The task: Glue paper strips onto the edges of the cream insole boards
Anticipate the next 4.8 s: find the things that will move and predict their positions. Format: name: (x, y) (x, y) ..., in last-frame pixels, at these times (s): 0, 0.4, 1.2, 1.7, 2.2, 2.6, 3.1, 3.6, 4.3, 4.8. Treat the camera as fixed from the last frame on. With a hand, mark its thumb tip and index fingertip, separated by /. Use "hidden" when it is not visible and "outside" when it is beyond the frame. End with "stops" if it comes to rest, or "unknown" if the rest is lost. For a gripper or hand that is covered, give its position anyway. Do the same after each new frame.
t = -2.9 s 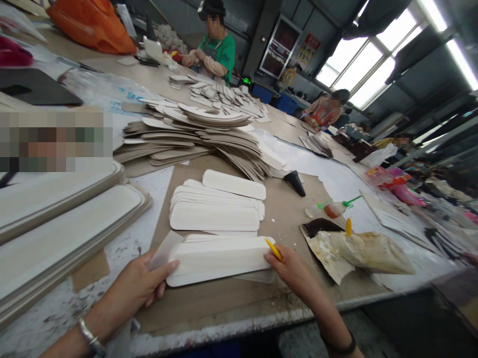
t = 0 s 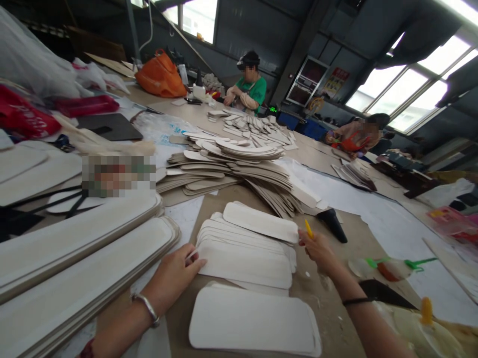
yellow-handled glue brush: (309, 231) (293, 265) (317, 230) (301, 227) (302, 230) (303, 232) (305, 237) (310, 229) (297, 223) (295, 225)
translucent paper strip: (191, 258) (193, 260) (212, 219) (232, 201) (234, 191) hidden hidden hidden (233, 196) (228, 203)
left hand: (205, 259)/(197, 265) (203, 261)/(199, 264) (219, 223)/(216, 226) (239, 211)/(232, 202) (242, 203)/(237, 199) (234, 212)/(233, 208) (233, 213)/(231, 207) unknown
right hand: (301, 231)/(306, 242) (288, 267)/(293, 277) (300, 227)/(308, 234) (286, 229)/(298, 235) unknown

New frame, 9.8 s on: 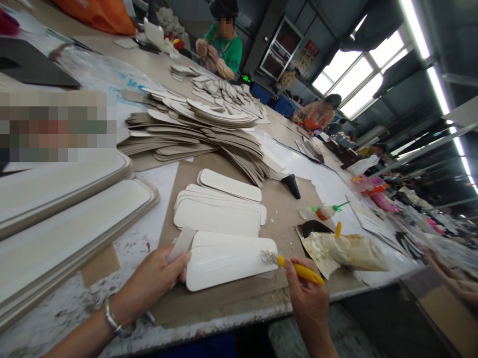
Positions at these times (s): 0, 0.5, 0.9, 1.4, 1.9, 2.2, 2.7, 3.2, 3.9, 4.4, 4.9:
yellow-handled glue brush: (293, 266) (286, 272) (253, 296) (236, 307) (267, 289) (263, 272) (221, 251) (217, 251) (283, 254) (275, 249) (286, 257)
translucent paper strip: (180, 247) (181, 244) (179, 274) (204, 310) (235, 286) (243, 304) (230, 277) (232, 274) (233, 262) stops
left hand: (193, 254)/(181, 278) (196, 251)/(182, 274) (195, 282)/(180, 302) (220, 325)/outside (235, 315)/(233, 334) (237, 342)/(233, 350) (189, 263)/(190, 261) (200, 257)/(188, 260) (207, 258)/(188, 268) (206, 260)/(185, 272) (203, 263)/(188, 270)
right hand: (289, 263)/(288, 262) (278, 270)/(275, 269) (239, 288)/(227, 304) (211, 311)/(212, 309) (246, 283)/(245, 286) (244, 270)/(243, 280) (213, 261)/(224, 266) (213, 259)/(218, 264) (274, 254)/(275, 262) (271, 250)/(271, 254) (283, 255)/(278, 261)

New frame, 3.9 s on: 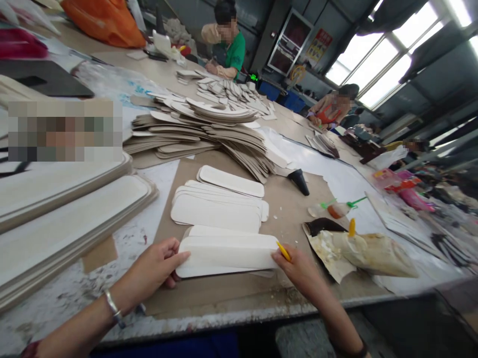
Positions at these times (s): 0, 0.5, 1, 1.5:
yellow-handled glue brush: (285, 252) (276, 247) (288, 256) (299, 268)
cream insole board: (228, 255) (226, 256) (226, 257) (225, 265)
left hand: (197, 251)/(180, 260) (197, 253)/(178, 264) (196, 256)/(181, 263) (192, 262)/(189, 251)
right hand: (274, 252)/(276, 260) (271, 248)/(273, 252) (285, 253)/(280, 259) (280, 259)/(279, 268)

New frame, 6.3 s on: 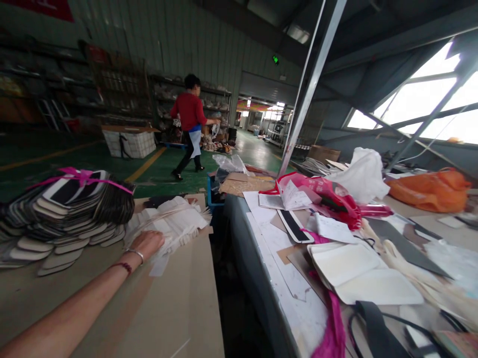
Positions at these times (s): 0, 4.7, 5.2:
bunch of paper strips: (162, 254) (157, 269) (164, 277)
left hand: (166, 242)/(161, 240) (156, 246)/(151, 249) (166, 252)/(167, 250)

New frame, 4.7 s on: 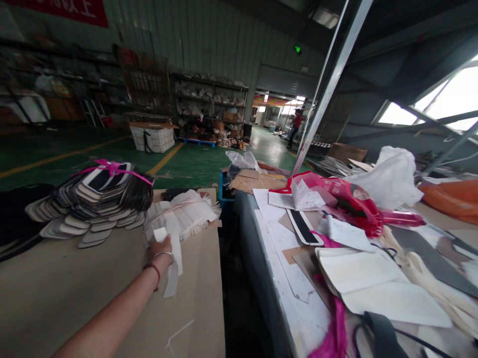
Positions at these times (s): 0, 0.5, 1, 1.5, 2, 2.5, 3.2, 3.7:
left hand: (170, 233)/(166, 235) (178, 239)/(180, 238) unknown

